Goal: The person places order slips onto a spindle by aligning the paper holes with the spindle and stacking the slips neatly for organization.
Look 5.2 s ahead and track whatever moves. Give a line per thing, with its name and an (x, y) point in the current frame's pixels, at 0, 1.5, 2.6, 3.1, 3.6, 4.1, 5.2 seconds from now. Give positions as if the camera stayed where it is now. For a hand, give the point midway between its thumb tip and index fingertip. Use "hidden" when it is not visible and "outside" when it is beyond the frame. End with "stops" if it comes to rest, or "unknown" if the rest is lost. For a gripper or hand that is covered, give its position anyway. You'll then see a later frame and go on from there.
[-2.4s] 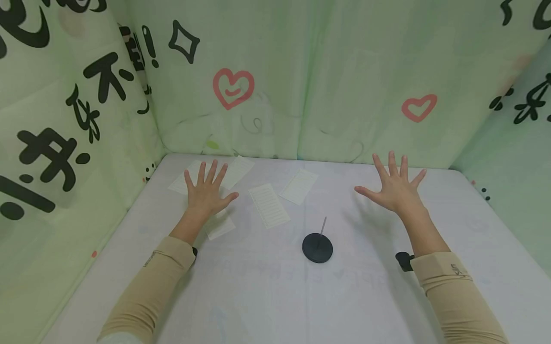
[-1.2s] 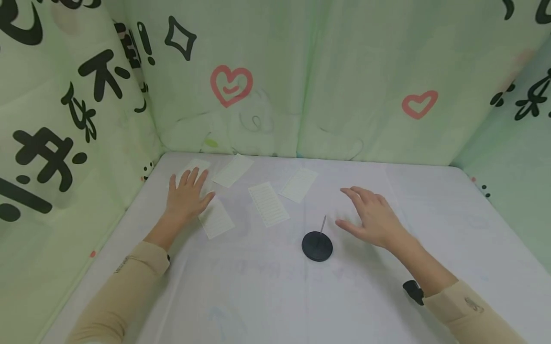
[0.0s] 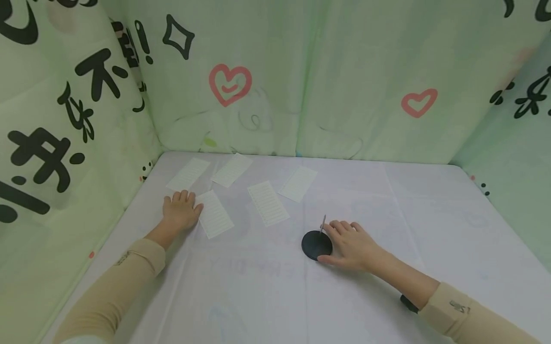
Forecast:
white lined order slip: (214, 215) (219, 211) (256, 199) (271, 205) (295, 216) (314, 232) (301, 222)
left hand: (205, 198) (214, 191) (245, 179) (261, 182) (284, 190) (304, 201) (295, 230)
right hand: (327, 241) (327, 243) (327, 243) (327, 242) (343, 204) (333, 193) (336, 198)

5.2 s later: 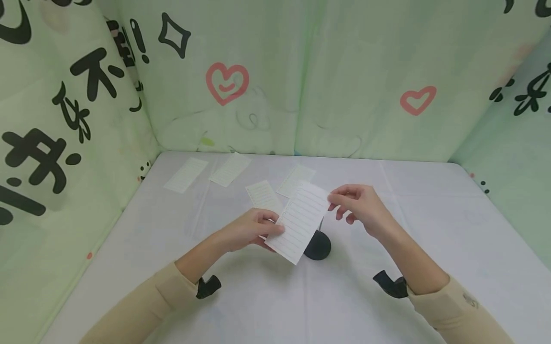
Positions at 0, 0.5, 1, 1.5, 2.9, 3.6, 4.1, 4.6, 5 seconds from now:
white lined order slip: (299, 222) (295, 228) (295, 229) (295, 228) (292, 244) (291, 251) stops
left hand: (293, 229) (284, 231) (283, 232) (284, 230) (283, 242) (281, 247) (280, 247) (261, 205) (257, 187)
right hand: (334, 198) (336, 214) (334, 215) (334, 211) (331, 233) (329, 240) stops

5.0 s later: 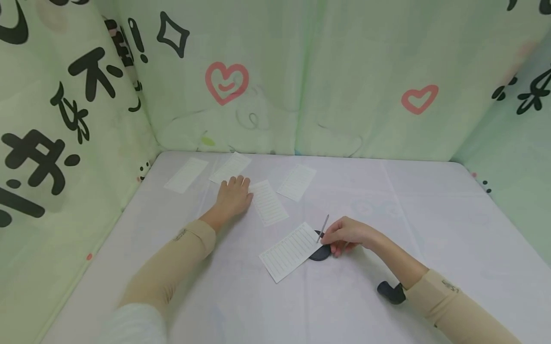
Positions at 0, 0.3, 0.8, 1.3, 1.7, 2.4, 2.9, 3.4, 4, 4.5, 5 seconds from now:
white lined order slip: (291, 252) (291, 251) (291, 252) (291, 252) (291, 251) (290, 251) (290, 251) (289, 252) (278, 263) stops
white lined order slip: (269, 204) (269, 204) (269, 204) (269, 204) (272, 206) (271, 197) (271, 190) (272, 209) (279, 226) (299, 229) (301, 231)
left hand: (258, 187) (262, 185) (266, 188) (266, 188) (267, 187) (261, 180) (258, 176) (265, 189) (279, 199) (300, 199) (304, 201)
right hand: (329, 242) (329, 242) (330, 242) (330, 242) (330, 242) (329, 242) (329, 242) (329, 242) (332, 234) (334, 191) (328, 199)

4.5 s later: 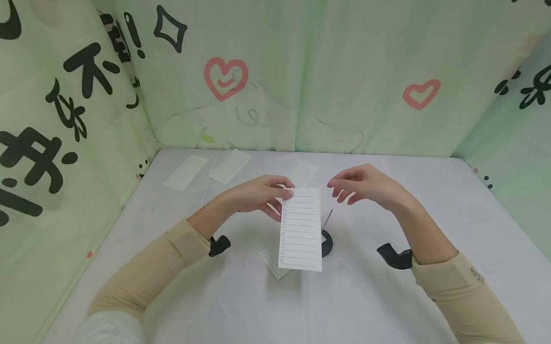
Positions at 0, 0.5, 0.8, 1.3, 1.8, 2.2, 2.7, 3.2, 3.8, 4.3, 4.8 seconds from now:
white lined order slip: (300, 229) (305, 232) (303, 223) (306, 222) (302, 223) (303, 222) (304, 221) (304, 223) (298, 236) (294, 245) (294, 248)
left hand: (300, 196) (305, 199) (298, 213) (287, 235) (283, 233) (284, 230) (285, 229) (286, 231) (281, 241) (278, 248) (278, 250)
right hand: (335, 188) (329, 197) (332, 193) (342, 201) (343, 213) (343, 210) (343, 211) (343, 214) (337, 229) (333, 237) (333, 240)

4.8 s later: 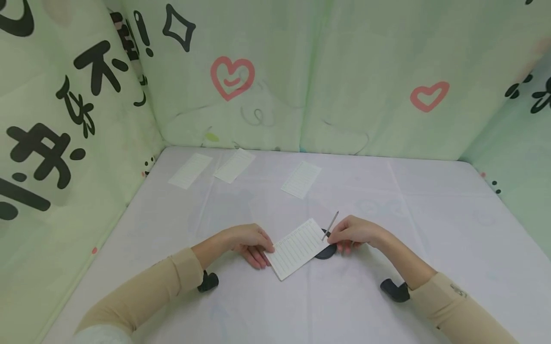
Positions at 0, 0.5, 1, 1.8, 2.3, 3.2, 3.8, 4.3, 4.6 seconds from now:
white lined order slip: (302, 179) (302, 179) (302, 179) (302, 179) (302, 179) (302, 179) (310, 171) stops
left hand: (282, 250) (282, 250) (276, 239) (293, 178) (305, 174) (307, 176) (308, 173) (305, 168) (306, 166)

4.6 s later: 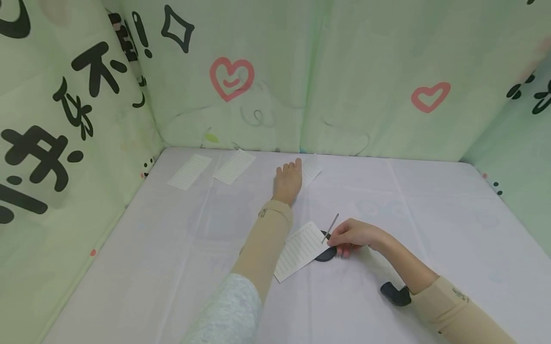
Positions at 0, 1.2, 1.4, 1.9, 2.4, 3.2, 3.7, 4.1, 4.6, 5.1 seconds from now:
white lined order slip: (300, 249) (295, 253) (294, 253) (286, 263) stops
white lined order slip: (311, 170) (290, 185) (289, 194) (292, 199) (307, 211) (305, 222) stops
left hand: (306, 167) (290, 178) (289, 186) (292, 189) (305, 199) (296, 227) (291, 228) stops
right hand: (337, 245) (336, 244) (336, 244) (345, 222) (352, 194) (348, 211) stops

